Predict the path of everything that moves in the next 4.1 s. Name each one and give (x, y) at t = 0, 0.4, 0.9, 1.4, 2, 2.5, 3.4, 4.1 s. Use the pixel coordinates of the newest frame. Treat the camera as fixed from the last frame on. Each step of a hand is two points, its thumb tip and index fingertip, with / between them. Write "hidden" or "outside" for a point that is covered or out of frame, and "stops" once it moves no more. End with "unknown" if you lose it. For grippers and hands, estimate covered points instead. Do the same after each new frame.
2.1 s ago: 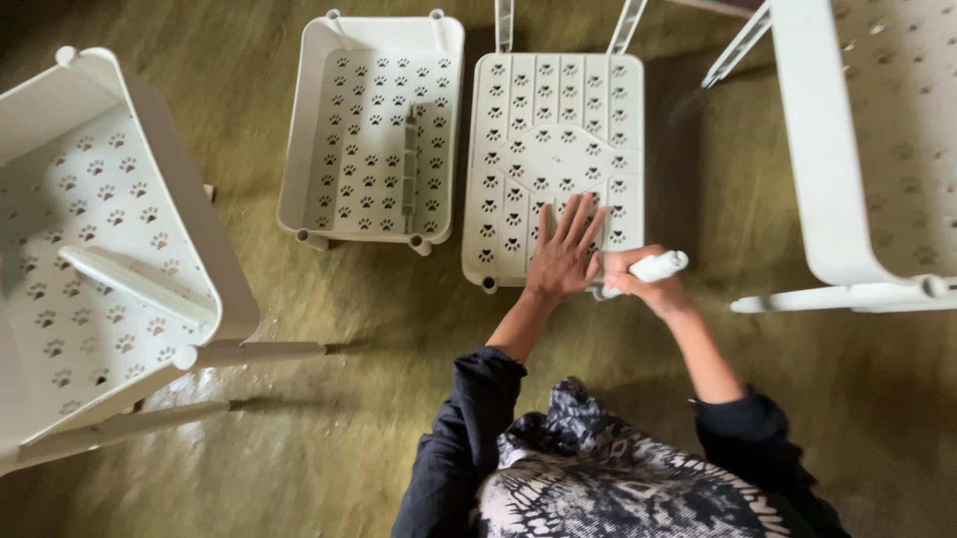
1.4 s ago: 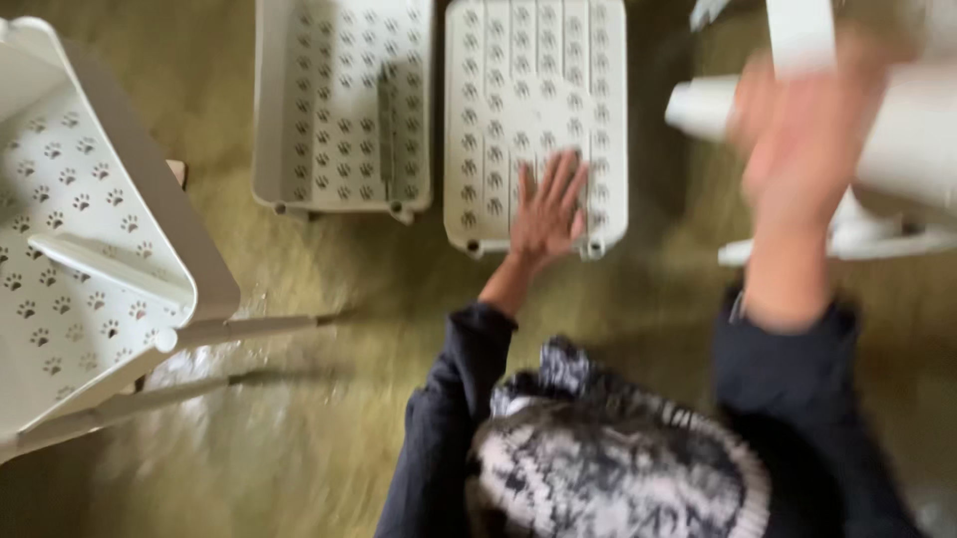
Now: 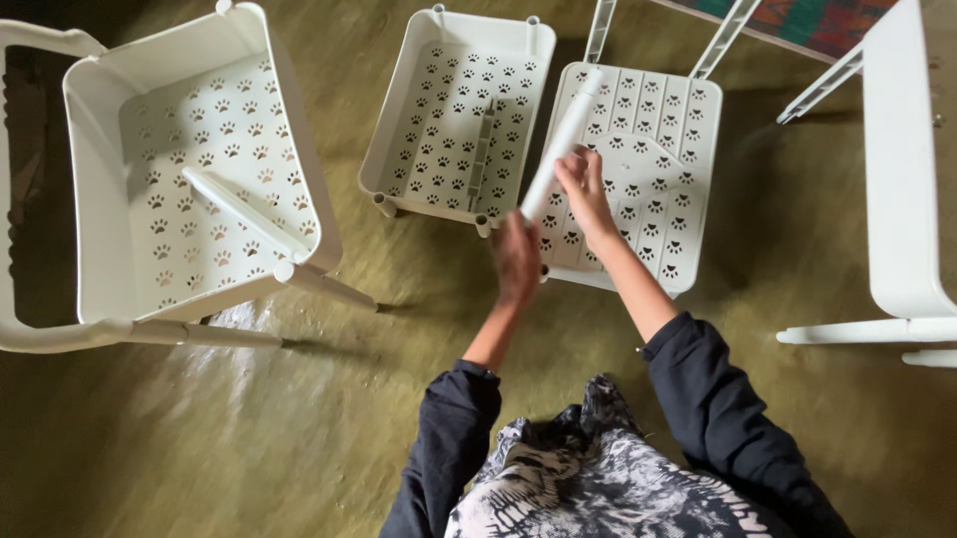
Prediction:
white paw-print basket: (628, 176) (628, 176) (613, 175) (630, 175) (663, 185) (654, 173) (666, 149) (652, 206)
white plastic cart leg: (561, 145) (492, 140) (497, 143) (502, 144) (487, 159) stops
white plastic cart leg: (600, 27) (600, 27) (600, 27) (600, 27) (600, 27) (577, 10) (530, 80) (527, 230)
left hand: (537, 221)/(528, 223) (490, 187)/(477, 186) (482, 188)/(466, 179) (487, 194)/(480, 197) (525, 145)/(513, 125) (591, 43)/outside (537, 84)/(525, 60) (545, 224)/(530, 212)
right hand: (560, 167)/(569, 151) (572, 192)/(576, 179) (514, 270)/(506, 242) (531, 284)/(530, 264) (581, 304)/(572, 291) (599, 317)/(590, 312) (694, 271)/(709, 252) (603, 300)/(618, 270)

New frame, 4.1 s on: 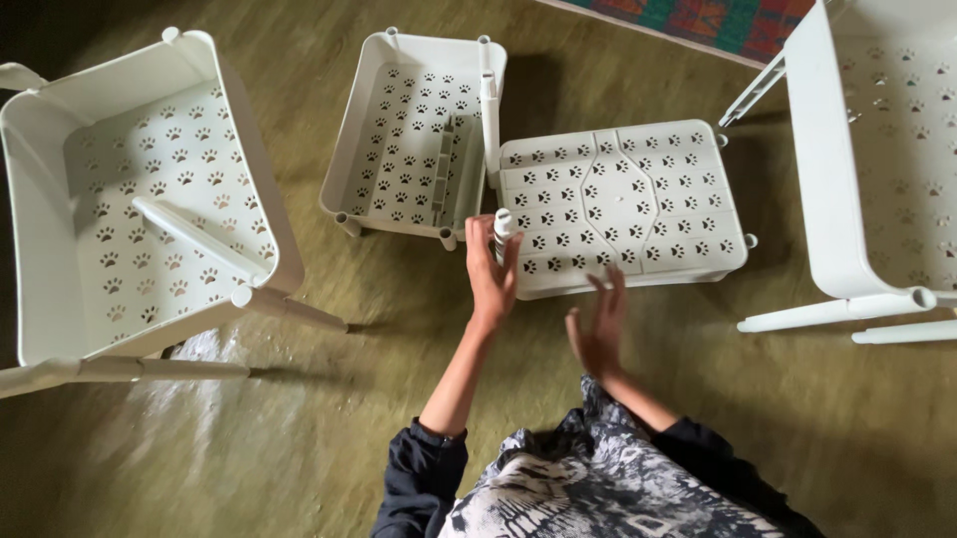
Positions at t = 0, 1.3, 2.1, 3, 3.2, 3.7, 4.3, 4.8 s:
white paw-print basket: (618, 206) (597, 204) stops
white plastic cart leg: (502, 239) (603, 286) (755, 174) (573, 202) (479, 190) (466, 171) (464, 165) (446, 168)
left hand: (518, 234)/(502, 224) (581, 316)/(583, 250) (575, 325)/(591, 254) (573, 305)/(577, 282) (514, 303)/(510, 284) (432, 311)/(428, 300) (420, 317)/(418, 307) (422, 318)/(419, 308)
right hand: (579, 305)/(591, 275) (568, 286)/(576, 295) (652, 200)/(663, 223) (578, 243)/(547, 230) (500, 229)/(484, 203) (461, 191)/(462, 160) (435, 193)/(452, 175) (451, 218)/(455, 209)

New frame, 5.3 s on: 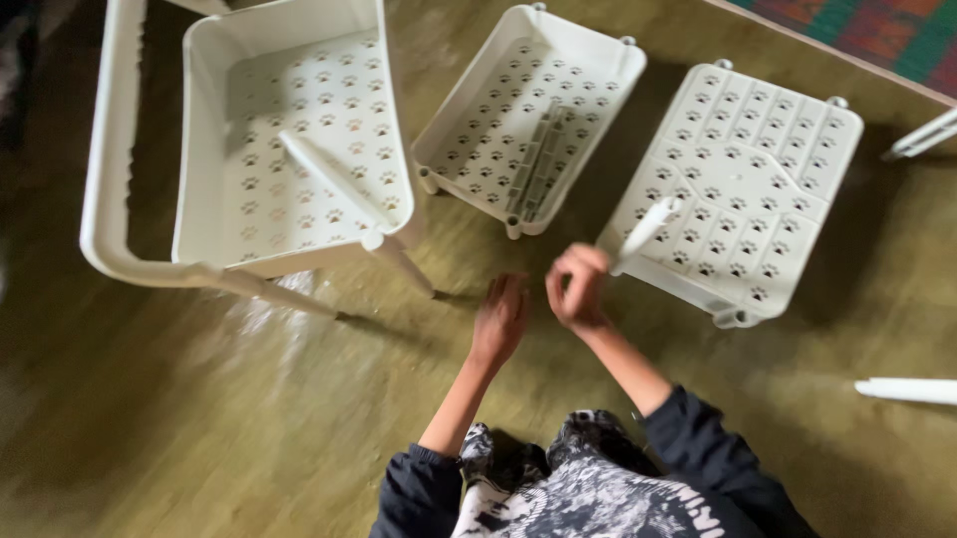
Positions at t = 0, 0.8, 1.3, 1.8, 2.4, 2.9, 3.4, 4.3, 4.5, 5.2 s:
white plastic cart leg: (644, 232) (656, 289) (656, 301) (711, 318) (643, 217) (545, 169) (545, 162) (547, 156) (523, 170) (523, 170)
left hand: (525, 295)/(523, 277) (623, 305)/(633, 260) (629, 319)/(640, 269) (628, 308)/(636, 262) (635, 318)/(624, 260) (538, 281)/(527, 248) (514, 287)/(507, 258) (499, 286)/(497, 258) (483, 279)/(480, 251) (374, 264)/(350, 231)
right hand: (553, 265)/(563, 259) (602, 287)/(613, 305) (606, 299)/(613, 313) (639, 272)/(635, 285) (638, 208)/(635, 208) (539, 175)/(553, 161) (528, 185)/(536, 160) (517, 192)/(544, 155) (520, 185)/(541, 142) (391, 264)/(376, 231)

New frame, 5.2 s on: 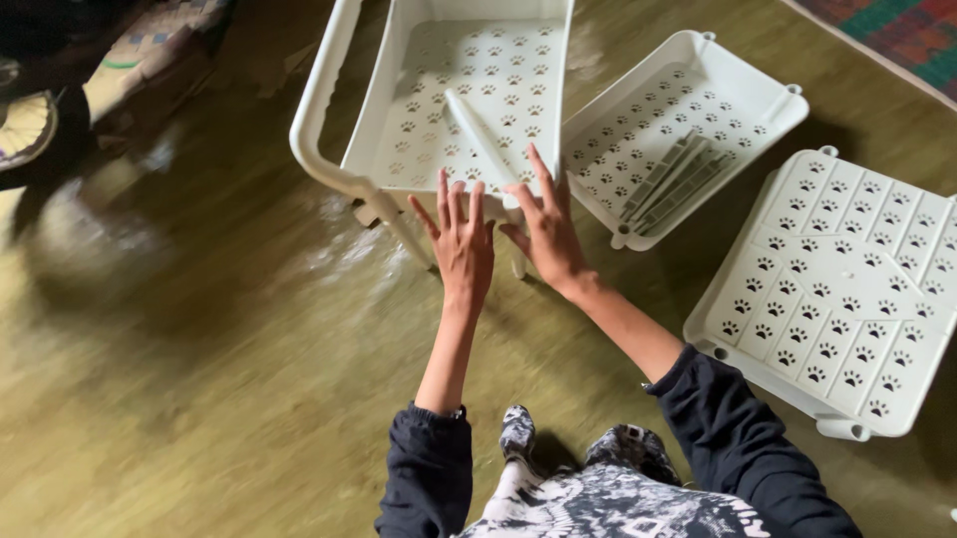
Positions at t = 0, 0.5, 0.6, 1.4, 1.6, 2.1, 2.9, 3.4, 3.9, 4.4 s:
white paw-print basket: (845, 288) (845, 288) (845, 288) (845, 288) (845, 288) (845, 288) (845, 288) (845, 288) (793, 248) (804, 242)
white basket with cart handle: (461, 97) (448, 114) (433, 117) (212, 255) (220, 265) (248, 270) (262, 260) stops
left hand: (488, 220)/(480, 183) (477, 213)/(474, 197) (468, 219)/(467, 206) (336, 310)/(330, 301) (338, 320)/(332, 306) (354, 320)/(333, 303) (557, 261)/(512, 213) (713, 345)/(724, 276) (706, 346)/(714, 268) (700, 346)/(711, 261)
right hand: (505, 224)/(506, 188) (498, 232)/(507, 204) (490, 234)/(498, 205) (361, 316)/(345, 283) (366, 321)/(348, 289) (372, 325)/(351, 293) (588, 243)/(635, 190) (821, 319)/(912, 304) (834, 341)/(847, 347) (894, 355)/(871, 339)

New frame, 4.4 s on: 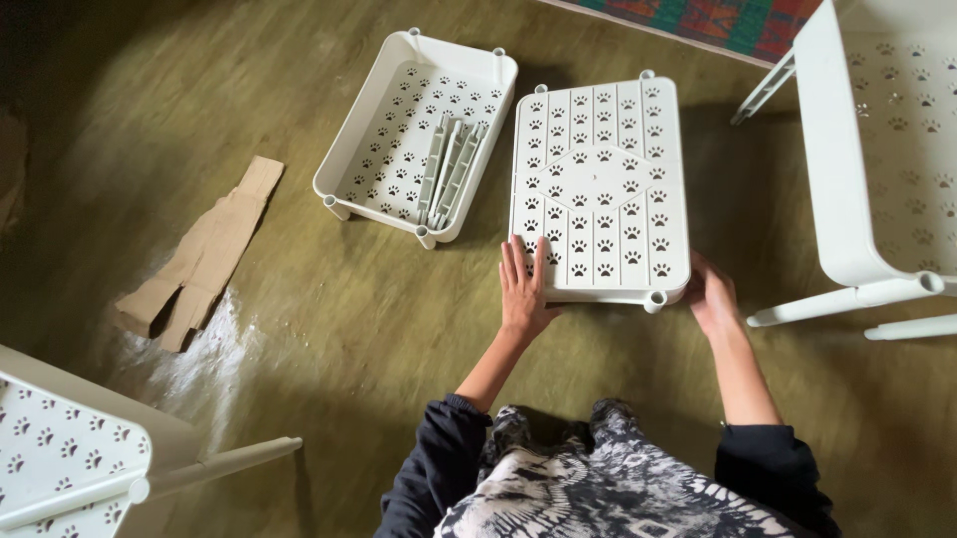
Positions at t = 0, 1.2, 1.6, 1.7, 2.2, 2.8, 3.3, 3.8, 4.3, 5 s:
white paw-print basket: (600, 191) (542, 149) (524, 162) (517, 171) (509, 174) (438, 130) (415, 121) (421, 123) (422, 119) (311, 145)
white paw-print basket: (417, 134) (417, 134) (417, 134) (417, 134) (417, 134) (417, 134) (417, 134) (417, 134) (432, 153) (334, 177)
left hand: (565, 313)/(537, 239) (579, 279)/(513, 224) (537, 270)/(476, 218) (518, 269)/(460, 220) (467, 255)/(417, 214) (437, 235)/(358, 203) (426, 218)/(391, 190) (434, 223)/(405, 193) (429, 233)/(403, 200) (344, 271)/(305, 237)
right hand: (699, 253)/(681, 246) (544, 221)/(544, 205) (573, 249)/(587, 217) (584, 265)/(602, 236) (579, 278)/(575, 258) (514, 214)/(514, 184) (475, 196)/(473, 177) (474, 194)/(475, 174) (477, 203)/(497, 175) (380, 226)/(399, 198)

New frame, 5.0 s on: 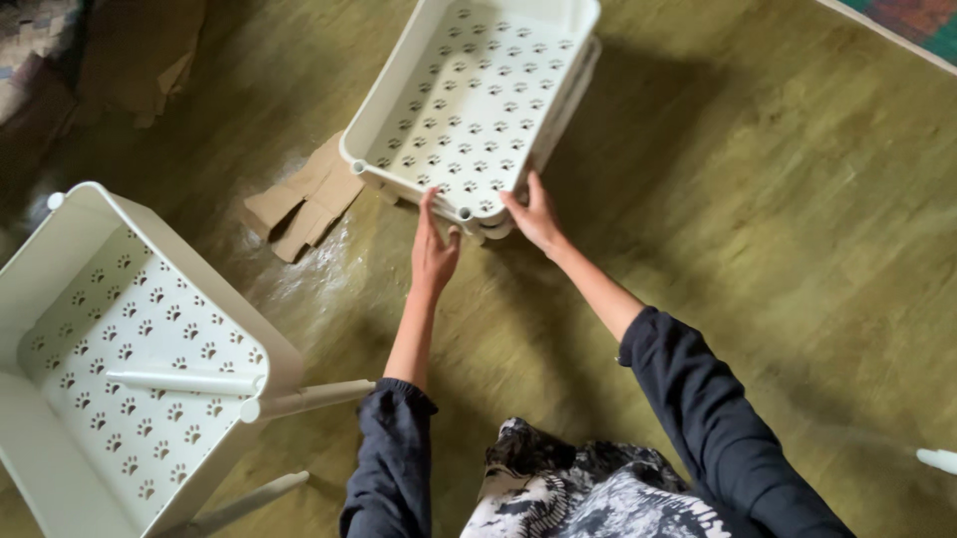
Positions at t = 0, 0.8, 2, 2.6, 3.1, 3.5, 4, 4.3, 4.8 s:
white paw-print basket: (471, 97) (415, 114) stops
white paw-print basket: (478, 134) (425, 132) stops
white paw-print basket with legs: outside outside outside outside outside (819, 152) (811, 145) (796, 146) (787, 129)
left hand: (456, 230)/(430, 187) (456, 198)/(411, 179) (816, 293)/(834, 231) (806, 292)/(821, 242) (840, 252)/(819, 186) (768, 227)/(754, 172) (761, 269)/(786, 219) (820, 352)/(824, 314) (900, 312)/(851, 313)
right hand: (500, 193)/(524, 167) (520, 190)/(528, 166) outside outside outside (796, 261)/(802, 272) (823, 304)/(836, 286) (817, 327)/(859, 308) (792, 298)/(785, 318)

